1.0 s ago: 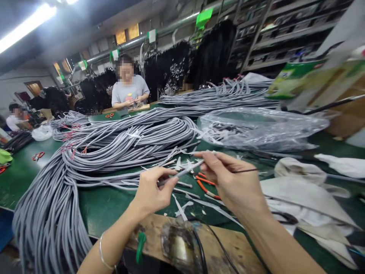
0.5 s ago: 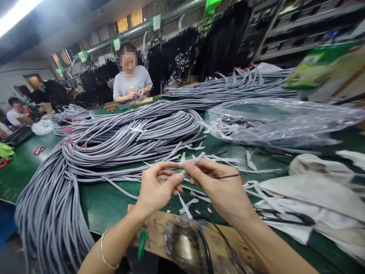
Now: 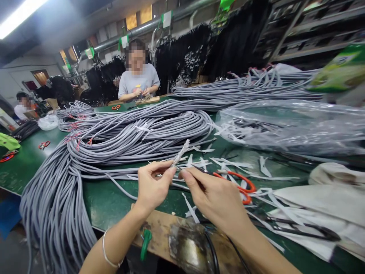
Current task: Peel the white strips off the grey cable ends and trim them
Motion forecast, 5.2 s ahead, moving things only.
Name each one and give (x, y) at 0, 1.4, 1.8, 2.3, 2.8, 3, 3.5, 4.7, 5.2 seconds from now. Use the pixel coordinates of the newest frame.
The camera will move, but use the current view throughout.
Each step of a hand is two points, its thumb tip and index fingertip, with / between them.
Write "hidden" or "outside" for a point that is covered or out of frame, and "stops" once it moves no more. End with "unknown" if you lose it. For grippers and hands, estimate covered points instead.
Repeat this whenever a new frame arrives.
grey cable with stripped end: (173, 164) (169, 171) (170, 173) (175, 176) (174, 174) (174, 174) (178, 175) (171, 167) (173, 172)
thin dark pick tool: (200, 184) (207, 184) (207, 185) (206, 185) (203, 188) (208, 189) (205, 188) (205, 185) (208, 185)
left hand: (180, 169)/(179, 163) (172, 168)/(176, 167) (175, 170)/(179, 169) (178, 174)/(183, 172) (176, 172)/(181, 173) (175, 172)/(180, 173) (178, 176)/(185, 176) (175, 167)/(181, 170) (178, 172)/(184, 168)
right hand: (186, 170)/(183, 182) (189, 170)/(188, 180) (188, 171)/(187, 182) (186, 171)/(187, 187) (187, 172)/(187, 182) (190, 172)/(191, 181) (189, 171)/(190, 185) (189, 169)/(189, 180) (191, 167)/(192, 186)

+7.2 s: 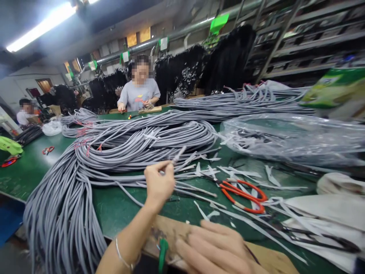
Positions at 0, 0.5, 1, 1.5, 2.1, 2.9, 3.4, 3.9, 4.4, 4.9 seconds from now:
grey cable with stripped end: (170, 164) (188, 174) (193, 176) (191, 182) (186, 173) (189, 182) (186, 171) (196, 180) (187, 175) (159, 157)
thin dark pick tool: hidden (219, 194) (223, 192) (222, 202) (219, 197) (228, 213) (222, 196) (228, 198) (230, 214) (232, 197)
left hand: (174, 167)/(183, 168) (203, 171)/(201, 176) (205, 178)/(203, 177) (194, 182)/(203, 177) (193, 176)/(197, 173) (193, 180)/(203, 179) (200, 171)/(198, 173) (197, 181)/(207, 177) (188, 174)/(198, 169) (165, 158)/(169, 154)
right hand: (197, 232)/(186, 234) (201, 177)/(199, 192) (200, 177)/(197, 193) (205, 181)/(199, 188) (208, 179)/(198, 186) (211, 198)/(200, 204) (206, 178)/(200, 191) (212, 178)/(207, 194) (209, 194)/(202, 199) (198, 207)/(195, 211)

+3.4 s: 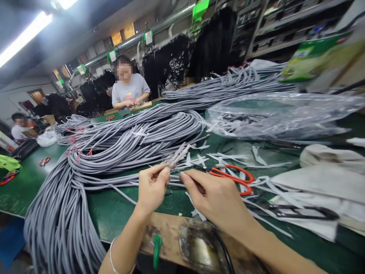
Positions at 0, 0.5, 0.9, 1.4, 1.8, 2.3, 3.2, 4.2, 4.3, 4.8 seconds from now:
grey cable with stripped end: (167, 167) (177, 175) (168, 170) (145, 156) (161, 166) (170, 171) (164, 168) (166, 173) (166, 173) (172, 172)
thin dark pick tool: (200, 187) (205, 188) (204, 204) (206, 187) (207, 176) (200, 180) (196, 172) hidden hidden (203, 179)
left hand: (177, 166)/(179, 167) (179, 175)/(188, 170) (171, 170)/(180, 163) (150, 157)/(154, 152) (160, 166)/(166, 162) (166, 174)/(175, 170) (165, 167)/(178, 168) (171, 171)/(171, 186) (173, 170)/(171, 186) (180, 170)/(181, 173)
right hand: (183, 172)/(182, 184) (188, 171)/(188, 187) (185, 188)/(180, 192) (177, 201)/(178, 205) (187, 162)/(184, 167) (183, 168)/(181, 174) (184, 164)/(184, 167) (181, 170)/(183, 177) (181, 172)/(182, 179) (181, 169)/(180, 177)

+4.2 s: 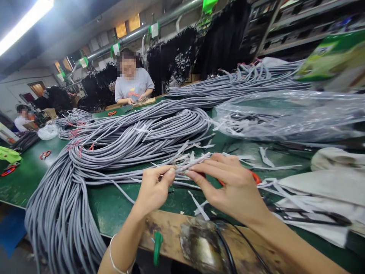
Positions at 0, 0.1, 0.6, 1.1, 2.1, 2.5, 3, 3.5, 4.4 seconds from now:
grey cable with stripped end: (171, 170) (171, 170) (177, 169) (170, 164) (170, 173) (168, 165) (178, 172) (172, 167) (176, 173)
thin dark pick tool: hidden hidden (211, 178) (210, 183) (209, 166) (220, 175) (219, 184) hidden hidden
left hand: (176, 168)/(175, 183) (179, 168)/(175, 183) (186, 168)/(187, 171) (177, 163)/(172, 158) (157, 151)/(178, 162) (176, 162)/(170, 170) (179, 173)/(182, 179) stops
right hand: (187, 168)/(188, 175) (187, 170)/(188, 177) (188, 167)/(185, 175) (177, 178)/(187, 178) (183, 159)/(190, 173) (194, 161)/(193, 173) (192, 171)/(193, 187) (197, 218)/(193, 222) (203, 171)/(196, 173)

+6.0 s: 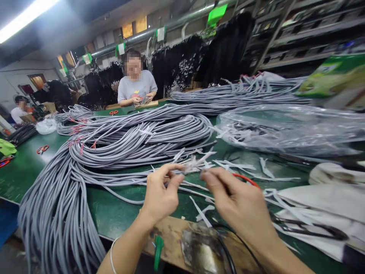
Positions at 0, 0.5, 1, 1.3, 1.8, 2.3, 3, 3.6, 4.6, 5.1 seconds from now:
grey cable with stripped end: (178, 172) (190, 180) (191, 178) (186, 184) (180, 186) (195, 192) (191, 194) (191, 201) (187, 180) (179, 185)
thin dark pick tool: hidden (220, 177) (230, 177) (216, 177) hidden hidden (219, 174) (224, 180) (229, 174) (239, 183)
left hand: (182, 176)/(187, 172) (204, 178)/(183, 174) (203, 171)/(203, 188) (193, 167)/(195, 182) (178, 164)/(178, 179) (185, 174)/(190, 185) (184, 163)/(184, 182) (187, 165)/(192, 186) (204, 181)/(185, 175) (188, 166)/(187, 177)
right hand: (206, 171)/(203, 182) (192, 177)/(188, 158) (200, 179)/(196, 162) (200, 180)/(194, 168) (185, 181)/(189, 180) (190, 174)/(194, 172) (191, 170)/(195, 176) (194, 183)/(194, 181) (192, 177)/(190, 162) (196, 179)/(207, 165)

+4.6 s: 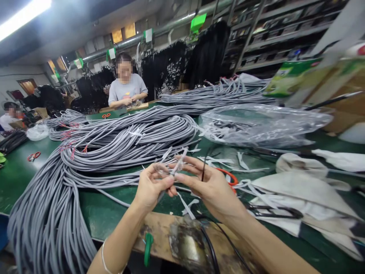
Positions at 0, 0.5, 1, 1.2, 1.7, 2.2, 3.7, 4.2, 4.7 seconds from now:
grey cable with stripped end: (170, 177) (163, 183) (162, 176) (164, 183) (164, 183) (170, 184) (171, 177) stops
thin dark pick tool: (204, 169) (211, 176) (208, 184) (206, 187) (193, 189) (199, 182) hidden hidden hidden
left hand: (181, 177)/(169, 173) (169, 164)/(171, 175) (176, 172)/(176, 176) (173, 169)/(171, 174) (160, 167)/(161, 178) (170, 172)/(173, 184) (169, 177)/(175, 178) (173, 179)/(177, 175) (167, 177)/(175, 176)
right hand: (173, 174)/(173, 160) (176, 175)/(187, 163) unknown

